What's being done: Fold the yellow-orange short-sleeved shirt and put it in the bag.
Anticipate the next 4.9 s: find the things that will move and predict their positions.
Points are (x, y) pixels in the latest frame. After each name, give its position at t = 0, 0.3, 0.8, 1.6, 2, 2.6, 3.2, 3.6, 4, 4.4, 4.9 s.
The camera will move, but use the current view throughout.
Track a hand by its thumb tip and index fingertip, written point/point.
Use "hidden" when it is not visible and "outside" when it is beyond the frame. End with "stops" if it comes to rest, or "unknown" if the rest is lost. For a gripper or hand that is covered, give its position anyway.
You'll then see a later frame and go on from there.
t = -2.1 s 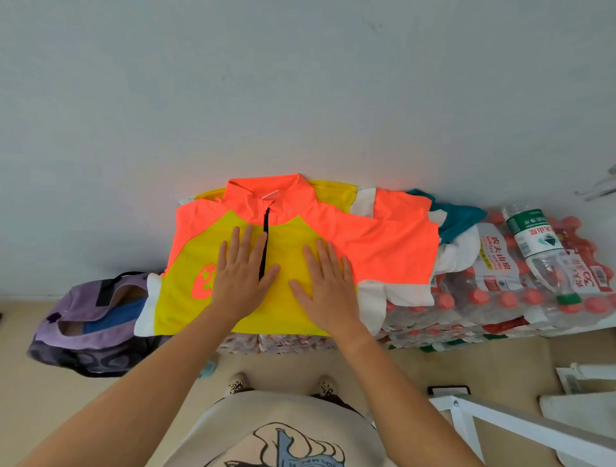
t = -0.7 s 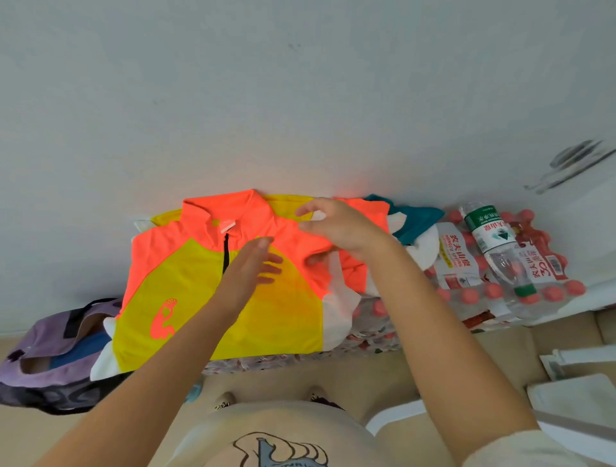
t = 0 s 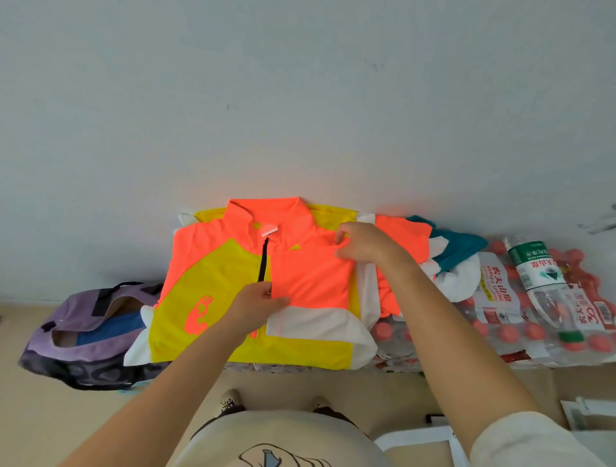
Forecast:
yellow-orange short-sleeved shirt: (265, 284) (262, 283) (263, 286) (254, 282) (242, 280) (242, 278) (255, 280) (256, 281) (251, 282) (257, 282) (267, 285)
left hand: (287, 296)/(287, 298) (293, 272)/(283, 281) (281, 281)/(270, 250) (174, 289)/(180, 318) (134, 282)/(151, 285) (188, 254)/(193, 244) (178, 243)/(173, 239) (195, 238)/(194, 235) (265, 306)/(265, 281) (318, 324)/(319, 294) (320, 321)/(321, 291)
right hand: (337, 254)/(335, 244) (333, 244)/(335, 240) (316, 242)/(322, 226) (165, 280)/(187, 246) (167, 278)/(187, 247) (251, 261)/(246, 267) (249, 260)/(252, 260) (239, 290)/(256, 272) (342, 327)/(350, 338) (361, 351)/(356, 348) (364, 365)/(363, 361)

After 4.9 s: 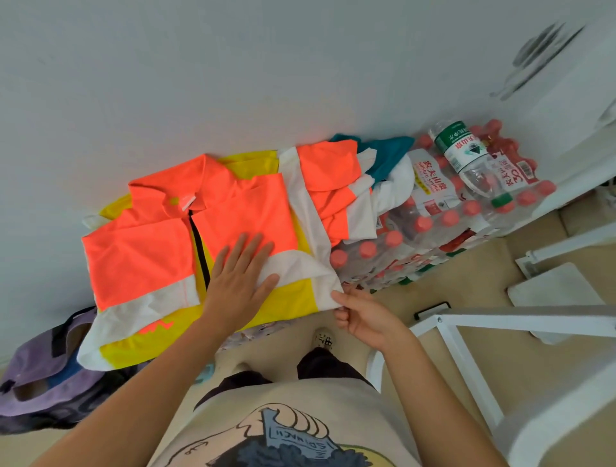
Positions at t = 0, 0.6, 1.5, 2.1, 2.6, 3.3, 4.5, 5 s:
yellow-orange short-sleeved shirt: (207, 258) (191, 257) (202, 251) (205, 247) (205, 250) (190, 257) (126, 289) (127, 285)
left hand: (274, 272)/(267, 243) (282, 243)/(269, 238) (249, 221)/(233, 244) (238, 226)/(242, 247) (236, 226)/(238, 250) (240, 230)/(219, 259) (91, 296)/(98, 300) (102, 295)/(89, 295)
right hand: (329, 296)/(328, 293) (273, 234)/(259, 244) (281, 204)/(269, 191) (276, 153)/(271, 150) (271, 204)/(260, 199) (254, 186)/(253, 183) (173, 249)/(170, 243) (161, 280)/(168, 274)

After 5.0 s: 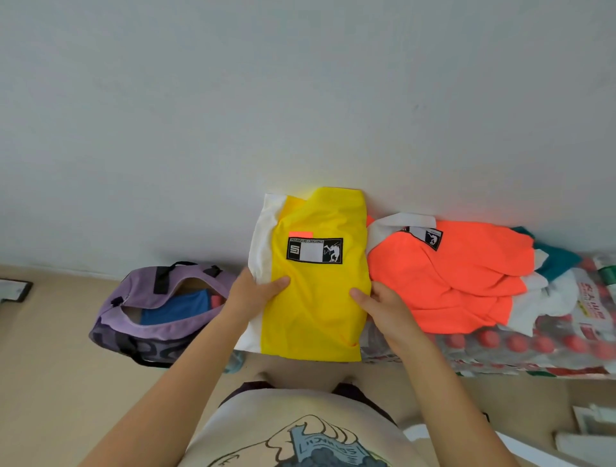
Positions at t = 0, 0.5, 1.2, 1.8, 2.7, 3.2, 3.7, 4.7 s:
yellow-orange short-sleeved shirt: (308, 277) (341, 292) (396, 300) (393, 294) (390, 273) (389, 274) (384, 274) (393, 278)
left hand: (288, 276)/(261, 268) (401, 279)/(394, 276) (401, 245)/(369, 245) (361, 241)/(330, 232) (326, 247)/(315, 257) (312, 256)/(292, 248) (369, 279)/(356, 247) (379, 301)/(379, 333)
right hand: (349, 289)/(346, 284) (394, 298)/(386, 293) (468, 250)/(477, 259) (408, 261)/(416, 232) (421, 253)/(428, 235) (435, 296)/(450, 273) (468, 305)/(474, 317) (415, 241)/(414, 225)

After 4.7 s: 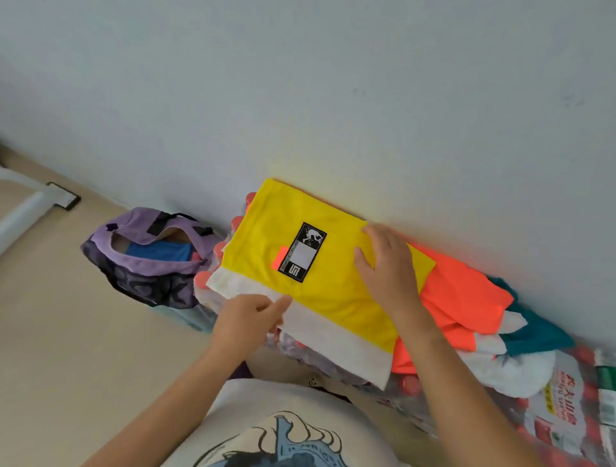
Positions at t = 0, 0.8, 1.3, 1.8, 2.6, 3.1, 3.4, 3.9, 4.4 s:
yellow-orange short-sleeved shirt: (318, 277) (321, 281) (313, 288) (332, 260) (300, 280) (261, 251) (260, 254) (256, 256) (138, 205)
left hand: (289, 294)/(278, 325) (303, 292)/(289, 304) (256, 283)/(242, 275) (282, 269)/(275, 239) (248, 230)/(242, 223) (223, 200)/(227, 203) (219, 218)/(231, 229) (223, 217)/(227, 227) (95, 170)/(116, 180)
right hand: (360, 250)/(366, 234) (334, 229)/(345, 222) (354, 253)/(356, 234) (399, 260)/(391, 217) (381, 236)/(370, 231) (306, 222)/(318, 223) (289, 245)/(295, 256) (284, 234)/(289, 243) (148, 208)/(164, 194)

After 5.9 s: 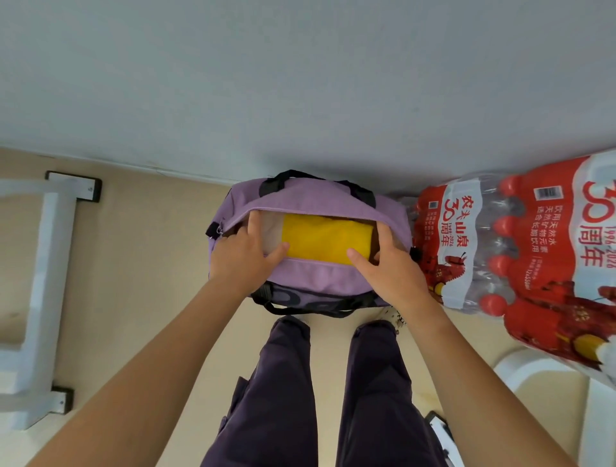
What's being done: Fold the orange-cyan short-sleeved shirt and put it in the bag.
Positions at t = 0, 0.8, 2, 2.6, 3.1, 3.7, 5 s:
yellow-orange short-sleeved shirt: (318, 238) (367, 272) stops
right hand: (351, 249)/(377, 223) outside unknown

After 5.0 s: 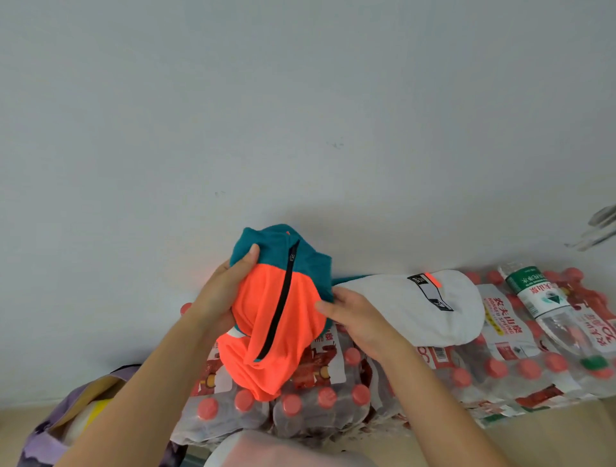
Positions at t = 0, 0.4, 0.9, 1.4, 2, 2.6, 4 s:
orange-cyan short-sleeved shirt: (277, 313) (279, 325) (247, 330) (126, 419) outside (204, 461) (275, 357)
left hand: (259, 247)/(275, 250) (312, 297)/(315, 281) (230, 273)/(235, 267) (78, 400)/(110, 377) outside (132, 441)/(112, 427) (191, 380)/(165, 390)
right hand: (312, 298)/(306, 291) (308, 278)/(308, 270) (284, 349)/(289, 354) (156, 414)/(174, 396) outside/(59, 445) (286, 425)/(314, 416) (281, 357)/(289, 325)

